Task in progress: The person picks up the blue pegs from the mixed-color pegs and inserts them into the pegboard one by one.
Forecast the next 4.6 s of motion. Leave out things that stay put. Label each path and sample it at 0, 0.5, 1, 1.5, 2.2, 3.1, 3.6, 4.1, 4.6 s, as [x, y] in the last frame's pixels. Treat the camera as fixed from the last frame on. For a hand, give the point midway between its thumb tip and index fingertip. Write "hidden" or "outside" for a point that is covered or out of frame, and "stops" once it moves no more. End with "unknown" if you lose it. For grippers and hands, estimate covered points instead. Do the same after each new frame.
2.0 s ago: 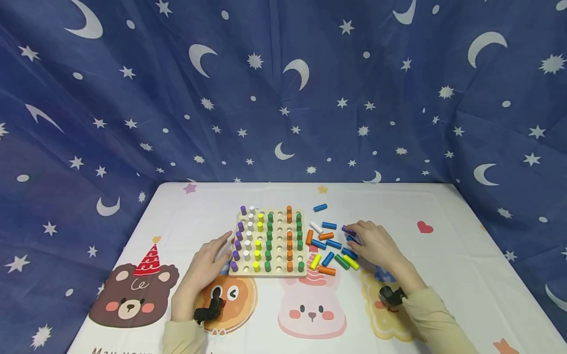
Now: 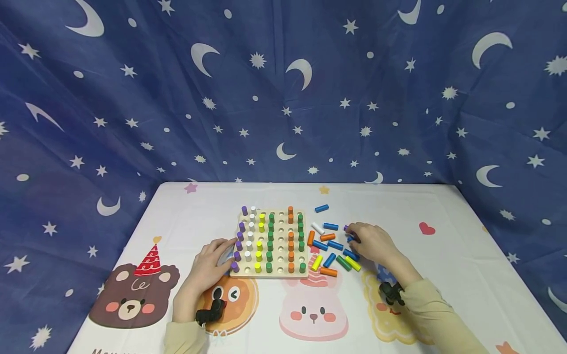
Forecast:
blue wooden peg: [350, 237] [346, 235] [343, 232] [337, 229] [325, 223] [308, 209] [297, 203] [290, 201] [285, 202]
right hand: [347, 238] [343, 237] [341, 233] [334, 231] [322, 224] [305, 212] [295, 205] [288, 202] [282, 202]

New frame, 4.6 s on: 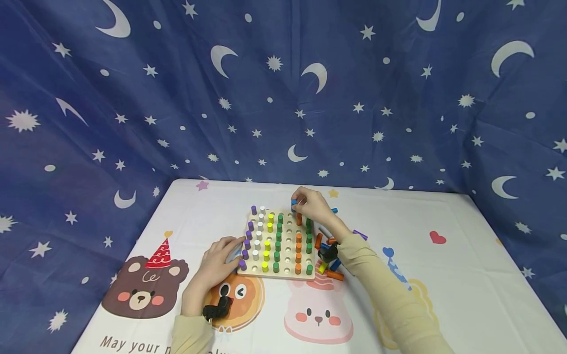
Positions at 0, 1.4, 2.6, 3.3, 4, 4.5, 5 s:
right hand: [292, 204] [288, 208] [290, 209] [310, 208] [324, 211] stops

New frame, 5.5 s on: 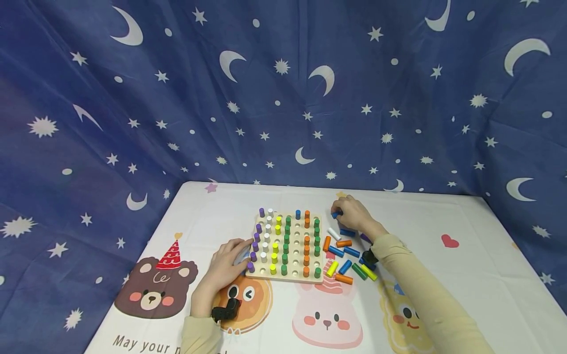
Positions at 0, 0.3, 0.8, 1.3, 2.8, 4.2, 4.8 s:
blue wooden peg: [335, 214] [335, 214] [330, 210] [324, 209] [303, 213] [299, 217] [298, 219]
right hand: [334, 215] [333, 215] [329, 212] [322, 211] [302, 214] [296, 218] [296, 219]

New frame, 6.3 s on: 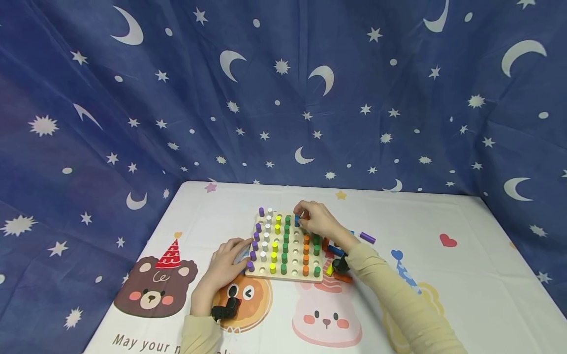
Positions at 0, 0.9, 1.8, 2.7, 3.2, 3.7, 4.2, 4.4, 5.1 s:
blue wooden peg: [351, 233] hidden hidden [342, 232] [342, 232] [341, 231] [340, 229] [339, 227] [336, 225]
right hand: [296, 217] [309, 215] [334, 223] [340, 229] [339, 231] [338, 231] [337, 229] [336, 228] [333, 226]

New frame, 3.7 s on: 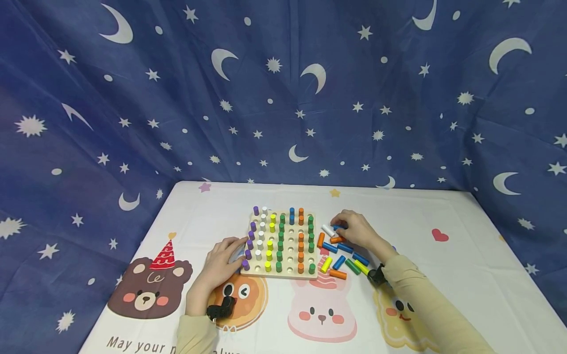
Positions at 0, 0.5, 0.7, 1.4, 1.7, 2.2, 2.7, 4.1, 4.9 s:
blue wooden peg: [336, 228] [334, 226] [333, 224] [330, 222] [328, 222] [324, 220] [317, 219] [296, 220] [293, 224]
right hand: [333, 228] [332, 226] [331, 225] [328, 223] [326, 222] [323, 221] [316, 219] [294, 220] [292, 224]

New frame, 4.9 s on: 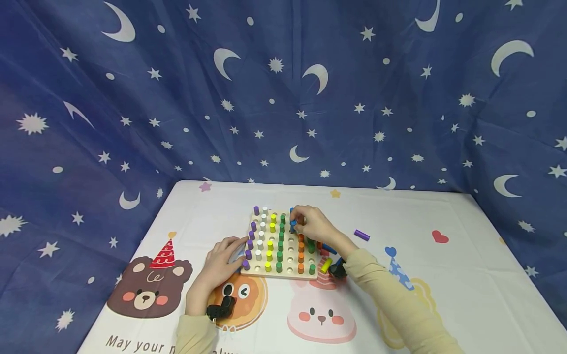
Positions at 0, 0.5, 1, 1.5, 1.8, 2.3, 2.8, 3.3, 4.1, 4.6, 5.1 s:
right hand: [292, 224] [291, 226] [290, 226] [290, 226] [293, 223] [300, 222] [312, 225] [325, 231] [338, 243] [340, 246] [340, 248]

